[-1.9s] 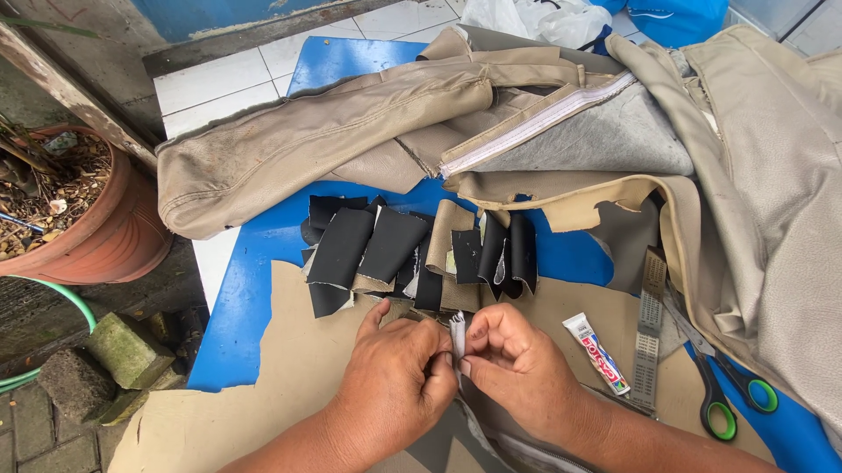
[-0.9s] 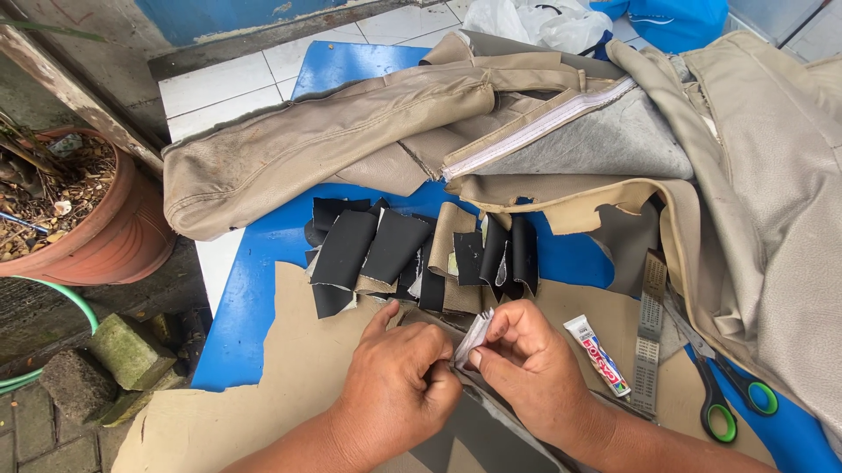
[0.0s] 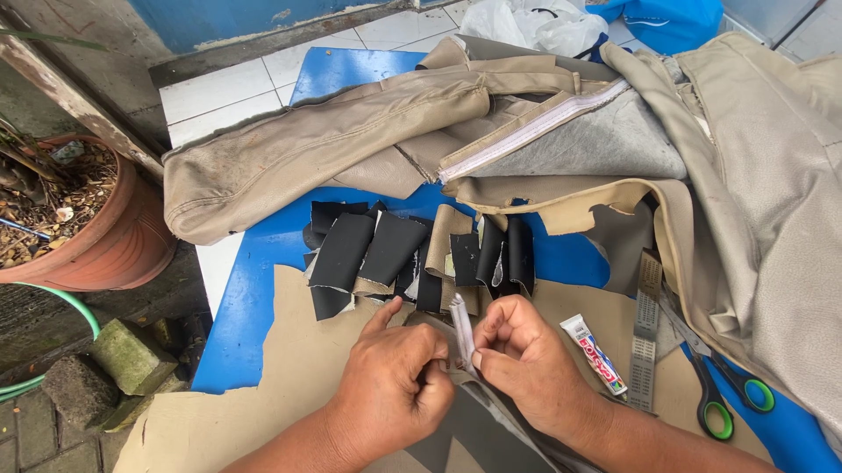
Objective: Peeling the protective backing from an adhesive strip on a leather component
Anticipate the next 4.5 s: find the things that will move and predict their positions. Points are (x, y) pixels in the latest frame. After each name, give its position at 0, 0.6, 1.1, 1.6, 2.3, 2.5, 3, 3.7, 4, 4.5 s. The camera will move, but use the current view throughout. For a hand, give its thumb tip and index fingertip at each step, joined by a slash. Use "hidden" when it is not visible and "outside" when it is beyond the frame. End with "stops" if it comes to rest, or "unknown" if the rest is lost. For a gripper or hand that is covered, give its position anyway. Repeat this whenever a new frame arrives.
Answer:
left hand: (421, 369)/(432, 369) (434, 374)/(439, 378) (430, 373)/(439, 370) (441, 370)/(447, 374) (432, 343)/(432, 362) (427, 338)/(431, 354) (432, 362)/(451, 368) (448, 355)/(420, 369) (458, 358)/(441, 382) (454, 361)/(457, 384)
right hand: (477, 358)/(489, 336) (473, 365)/(482, 347) (476, 358)/(488, 340) (475, 356)/(487, 338) (473, 358)/(486, 346) (476, 355)/(486, 339) (490, 338)/(493, 333) (477, 343)/(473, 345) (467, 346)/(462, 349) (495, 322)/(485, 319)

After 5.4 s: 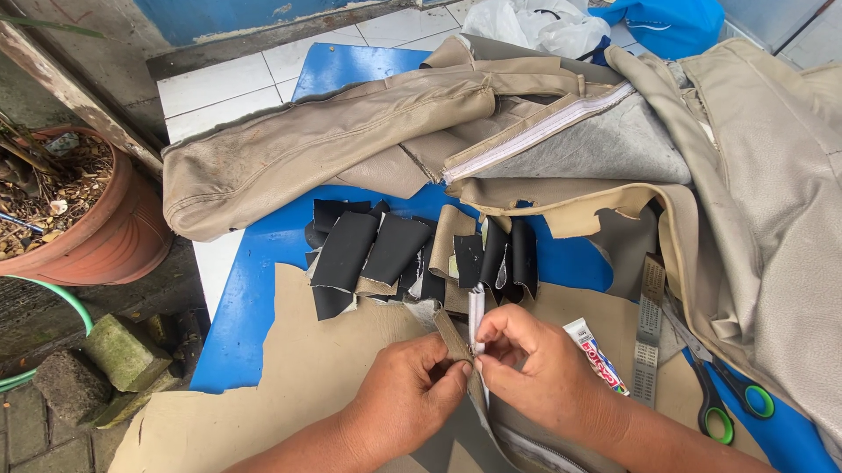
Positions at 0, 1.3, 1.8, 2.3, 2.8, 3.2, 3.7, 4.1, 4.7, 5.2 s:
left hand: (463, 366)/(444, 383) (458, 355)/(461, 353) (442, 357)/(435, 375) (430, 356)/(437, 355) (440, 371)/(443, 375) (453, 365)/(458, 360) (445, 384)/(449, 386) (447, 382)/(443, 382) (450, 370)/(453, 384) (453, 349)/(457, 364)
right hand: (486, 362)/(482, 349) (480, 348)/(496, 342) (474, 355)/(491, 343) (481, 350)/(498, 340) (475, 359)/(493, 346) (475, 355)/(492, 343) (475, 364)/(480, 346) (477, 359)/(486, 344) (479, 377)/(476, 354) (478, 375)/(476, 356)

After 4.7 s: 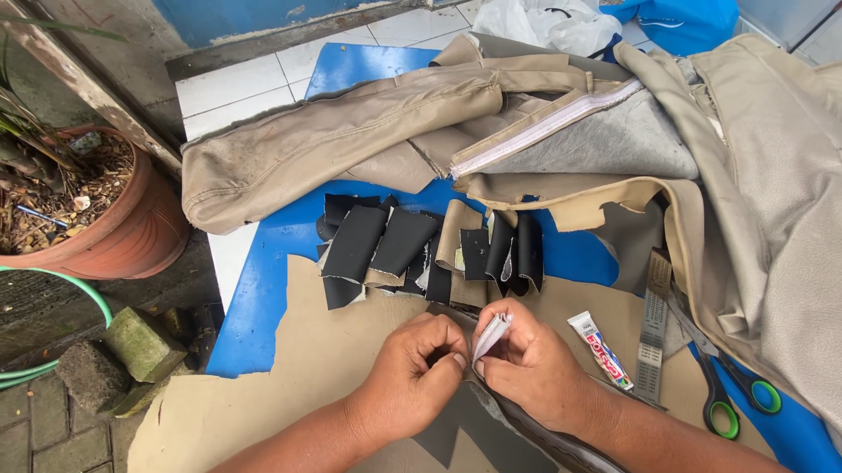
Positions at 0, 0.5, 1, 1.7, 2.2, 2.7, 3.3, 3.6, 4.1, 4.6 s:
beige and grey leather panel with white zipper strip: (497, 406) (494, 403) (497, 406) (507, 397) (504, 415) (507, 398) (494, 378) (483, 386) (472, 385) (480, 382)
left hand: (454, 357)/(456, 370) (457, 336)/(461, 351) (462, 363)/(464, 331) (451, 360)/(452, 355) (456, 362)/(462, 310) (447, 381)/(473, 321) (452, 351)/(456, 363) (455, 326)/(420, 361) (450, 337)/(424, 365) (450, 327)/(418, 359)
right hand: (483, 366)/(480, 343) (482, 364)/(480, 345) (489, 361)/(486, 341) (486, 343)/(490, 336) (474, 364)/(470, 361) (483, 330)/(480, 333) (475, 391)/(483, 351) (481, 359)/(475, 340) (479, 360)/(471, 352) (500, 369)/(503, 378)

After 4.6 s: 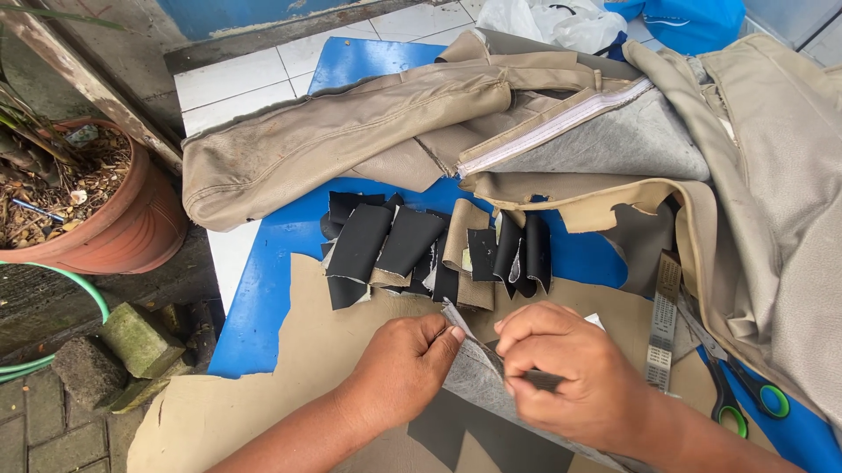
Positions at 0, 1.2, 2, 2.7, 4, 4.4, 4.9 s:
beige and grey leather panel with white zipper strip: (489, 386) (484, 359) (515, 388) (518, 392) (506, 404) stops
left hand: (458, 329)/(426, 361) (464, 341)/(469, 364) (477, 346)/(475, 367) (472, 355)/(436, 382) (457, 357)/(451, 367) (451, 358)/(451, 358) (448, 357)/(451, 355)
right hand: (511, 373)/(515, 383) (494, 367)/(498, 368) (507, 351)/(502, 346) (512, 354)/(510, 350) (485, 355)/(487, 327) stops

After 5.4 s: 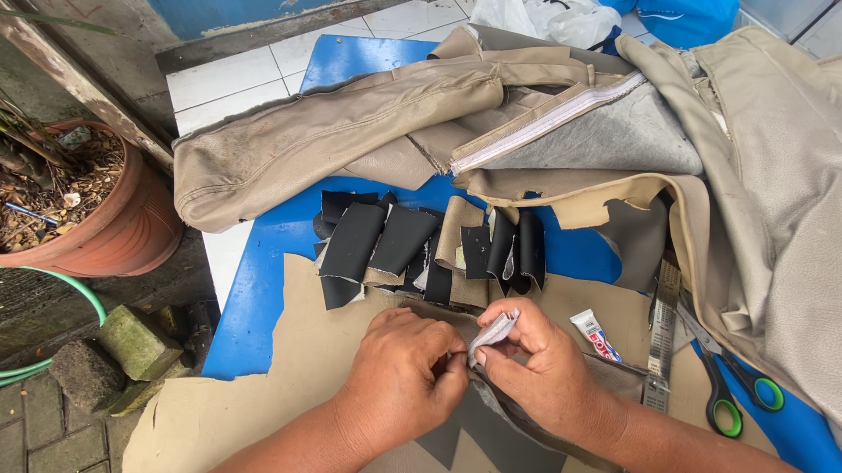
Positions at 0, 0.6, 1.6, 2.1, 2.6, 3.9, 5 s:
beige and grey leather panel with white zipper strip: (500, 401) (501, 400) (503, 406) (505, 394) (503, 366) (499, 392) (495, 400)
left hand: (454, 359)/(454, 361) (455, 363)/(458, 328) (442, 345)/(446, 349) (437, 342)/(442, 344) (493, 378)/(477, 358) (468, 347)/(427, 373) (471, 352)/(443, 367)
right hand: (483, 356)/(482, 326) (483, 351)/(483, 325) (481, 371)/(475, 375) (494, 348)/(485, 335) (503, 336)/(518, 336) (495, 354)/(505, 326) (494, 349)/(498, 355)

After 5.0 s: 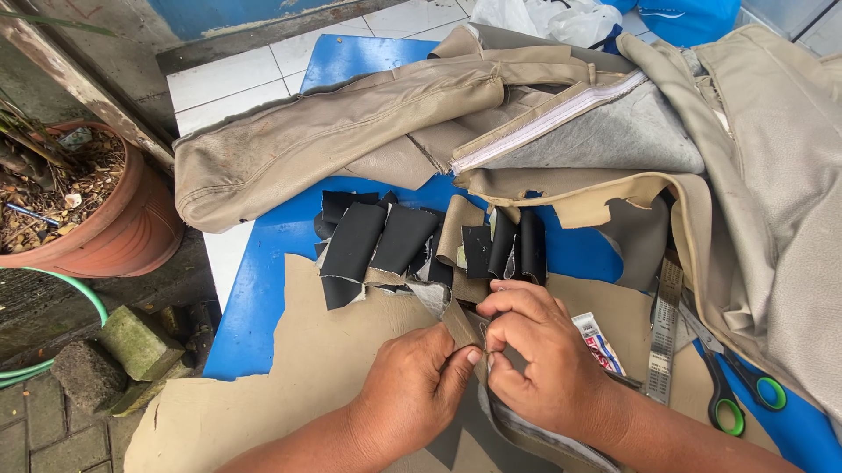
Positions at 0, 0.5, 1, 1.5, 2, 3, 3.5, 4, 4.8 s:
beige and grey leather panel with white zipper strip: (495, 399) (497, 396) (495, 400) (503, 392) (502, 394) (510, 392) (508, 381) (519, 377) (503, 390)
left hand: (471, 352)/(443, 367) (467, 345)/(445, 363) (465, 345)/(445, 361) (466, 343)/(460, 364) (469, 347)/(465, 368) (467, 344)/(468, 368) (461, 340)/(448, 362) (460, 338)/(470, 364) (454, 358)/(463, 354)
right hand: (494, 349)/(498, 355) (492, 350)/(488, 345) (492, 346)/(490, 347) (510, 334)/(505, 338) (508, 343)/(500, 342) (523, 331)/(518, 332) (500, 335)/(503, 283) (509, 323)/(519, 290) (478, 340)/(485, 308)

